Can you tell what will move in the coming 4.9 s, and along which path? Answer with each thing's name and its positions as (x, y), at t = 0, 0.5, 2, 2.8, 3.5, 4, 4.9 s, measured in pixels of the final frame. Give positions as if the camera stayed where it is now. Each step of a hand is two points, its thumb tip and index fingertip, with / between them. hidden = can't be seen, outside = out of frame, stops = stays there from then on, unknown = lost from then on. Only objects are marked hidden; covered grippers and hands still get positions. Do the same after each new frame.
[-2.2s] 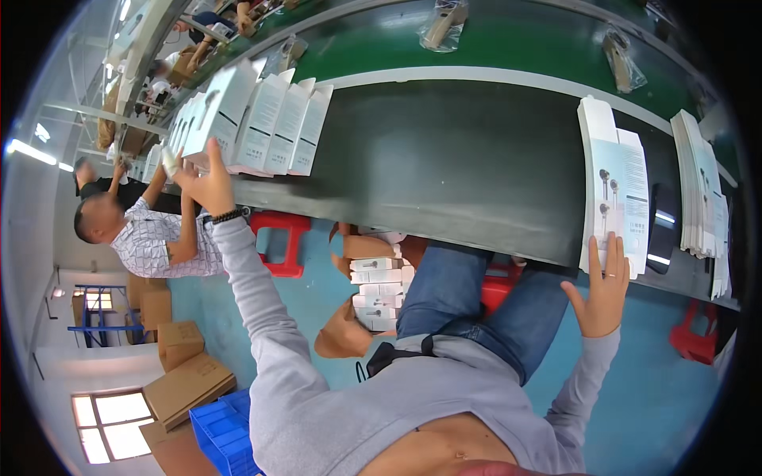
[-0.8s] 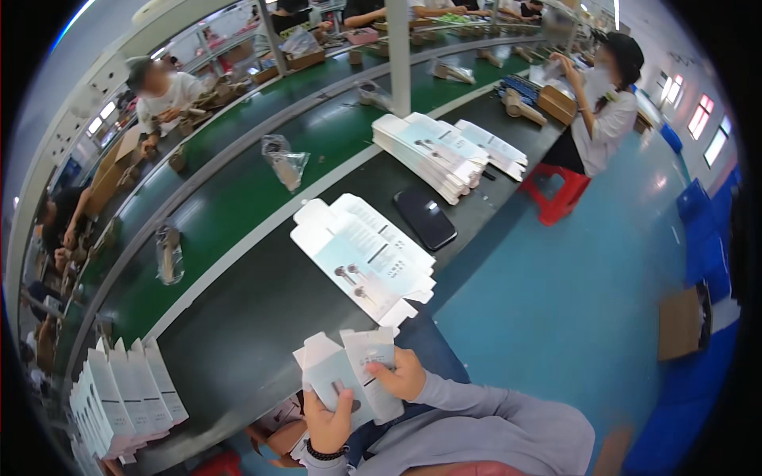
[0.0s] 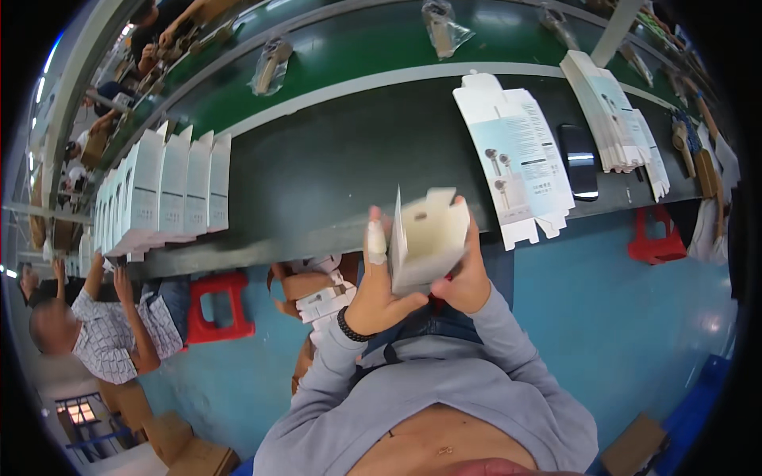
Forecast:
white and teal product box: (426, 242) (412, 274) (242, 193) (236, 181) stops
white and teal product box: (516, 157) (516, 157) (516, 157) (410, 268) (407, 244) (409, 254) (416, 269)
left hand: (432, 296)/(378, 219) (422, 301)/(395, 239) (224, 249)/(170, 243) (403, 322)/(446, 278) (400, 270)/(344, 218) (405, 323)/(394, 234) (417, 280)/(387, 234)
right hand: (436, 289)/(456, 198) (422, 297)/(430, 244) (464, 241)/(489, 185) (461, 257)/(453, 232) (445, 273)/(440, 230) (434, 269)/(444, 222) (434, 266)/(434, 236)

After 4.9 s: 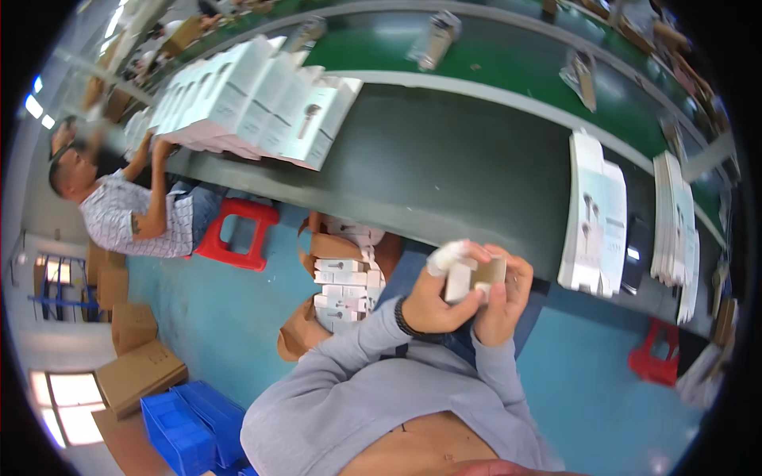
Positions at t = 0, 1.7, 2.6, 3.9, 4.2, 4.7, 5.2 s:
white and teal product box: (475, 280) (303, 106) (310, 109) stops
white and teal product box: (595, 217) (595, 217) (483, 296) (505, 290) (498, 285) (485, 291) (459, 280)
left hand: (474, 290)/(474, 236) (291, 144)/(260, 137) (463, 298)/(488, 247) (491, 348)/(525, 277) (503, 306)/(521, 258) (495, 349)/(500, 260) (492, 349)/(506, 265)
right hand: (498, 284)/(506, 257) (570, 300)/(577, 267) (540, 325)/(548, 275) (494, 318)/(534, 261) (501, 309)/(530, 270) (501, 297)/(502, 285) (483, 281)/(499, 261)

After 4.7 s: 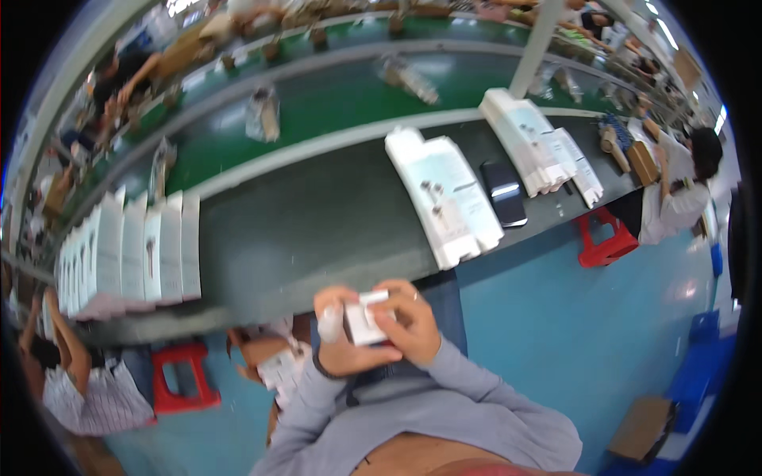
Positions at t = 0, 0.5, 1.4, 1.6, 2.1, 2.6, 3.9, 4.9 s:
white and teal product box: (367, 319) (347, 321) (143, 245) stops
white and teal product box: (444, 198) (444, 198) (444, 198) (445, 196) (348, 306) (400, 289) (402, 303) (387, 303)
left hand: (402, 359)/(353, 291) (400, 361)/(346, 296) (148, 288)/(117, 293) (155, 285)/(120, 295) (354, 344)/(365, 291) (370, 319)/(353, 276) (405, 380)/(404, 309) (380, 353)/(378, 292)
right hand: (380, 317)/(375, 307) (362, 312)/(366, 288) (456, 276)/(446, 242) (465, 263)/(456, 247) (423, 289)/(410, 277) (403, 302)/(412, 280) (404, 313)/(418, 281) (480, 55)/outside

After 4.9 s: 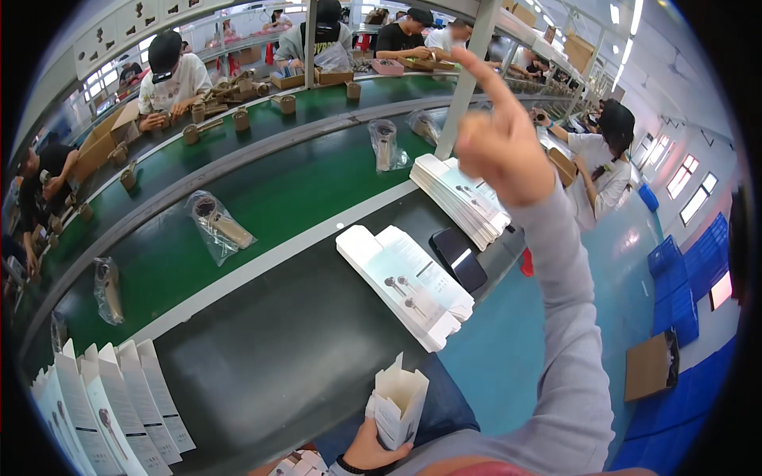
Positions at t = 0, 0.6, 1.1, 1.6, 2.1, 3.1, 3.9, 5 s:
white and teal product box: (399, 402) (398, 395) (429, 419) (414, 411) (461, 370) (446, 399) (420, 406) (383, 450)
left hand: (413, 444)/(381, 394) (414, 434)/(389, 390) (405, 450)/(409, 415) (412, 418)/(407, 392) (464, 402)/(451, 374) (460, 423)/(455, 393) (432, 413)/(415, 402) outside/(350, 447)
right hand: (469, 162)/(465, 78) (488, 206)/(506, 200) (458, 414)/(460, 397) (437, 384)/(439, 362) (471, 361)/(456, 353) (460, 428)/(434, 373) (440, 400)/(427, 393) (421, 458)/(372, 405)

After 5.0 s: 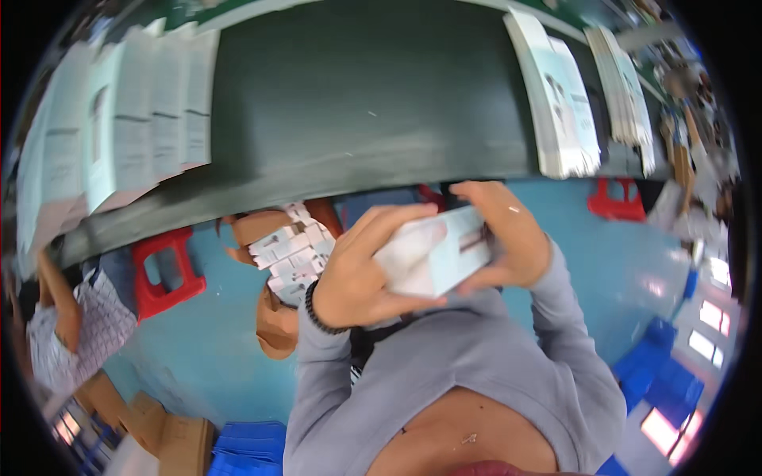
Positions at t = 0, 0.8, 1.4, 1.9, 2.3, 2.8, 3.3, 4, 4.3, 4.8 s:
white and teal product box: (438, 252) (72, 135) stops
white and teal product box: (557, 101) (557, 101) (585, 108) (453, 247) (495, 235) (503, 226) (503, 205) (503, 228) (492, 222) (479, 218)
left hand: (432, 307)/(419, 221) (110, 171)/(27, 227) (190, 197)/(65, 292) (461, 292)/(499, 236) (500, 254)/(497, 205) (491, 244)/(500, 189) (494, 268)/(499, 176) (500, 272)/(520, 208) (497, 265)/(503, 207) (484, 233)/(482, 185)
right hand: (465, 290)/(469, 183) (547, 195)/(548, 154) (627, 198)/(634, 186) (526, 230)/(516, 218) (499, 251)/(494, 233) (500, 245)/(490, 231) (507, 234)/(505, 203) (480, 252)/(509, 188) (481, 247)/(506, 191) (487, 243)/(499, 193)

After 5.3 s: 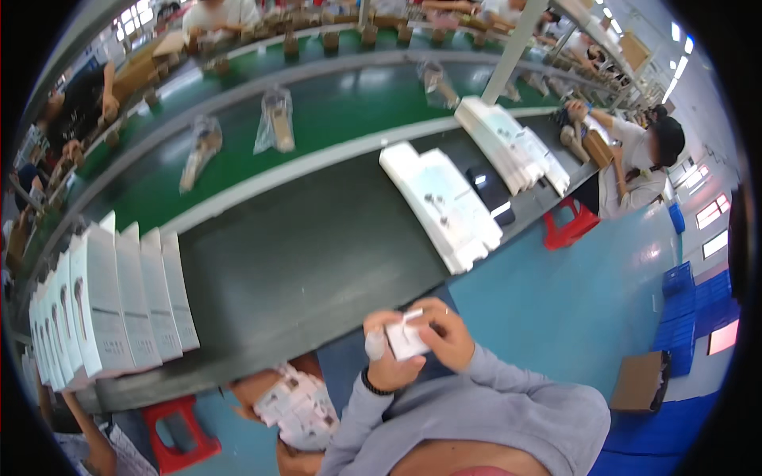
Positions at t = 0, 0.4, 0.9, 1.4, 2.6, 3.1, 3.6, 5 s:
white and teal product box: (406, 337) (409, 331) (377, 374) (188, 282) stops
white and teal product box: (442, 206) (442, 206) (442, 206) (442, 206) (437, 303) (411, 306) (425, 312) (417, 340)
left hand: (427, 349)/(396, 313) (440, 375)/(377, 315) (381, 409)/(355, 364) (210, 324)/(167, 334) (425, 326)/(400, 295) (439, 355)/(396, 291) (440, 358)/(420, 300) (450, 380)/(366, 349)
right hand: (418, 329)/(414, 312) (413, 325)/(412, 307) (416, 389)/(395, 333) (468, 280)/(463, 241) (444, 310)/(447, 274) (441, 299)/(441, 254) (435, 337)/(429, 275) (412, 349)/(404, 305)

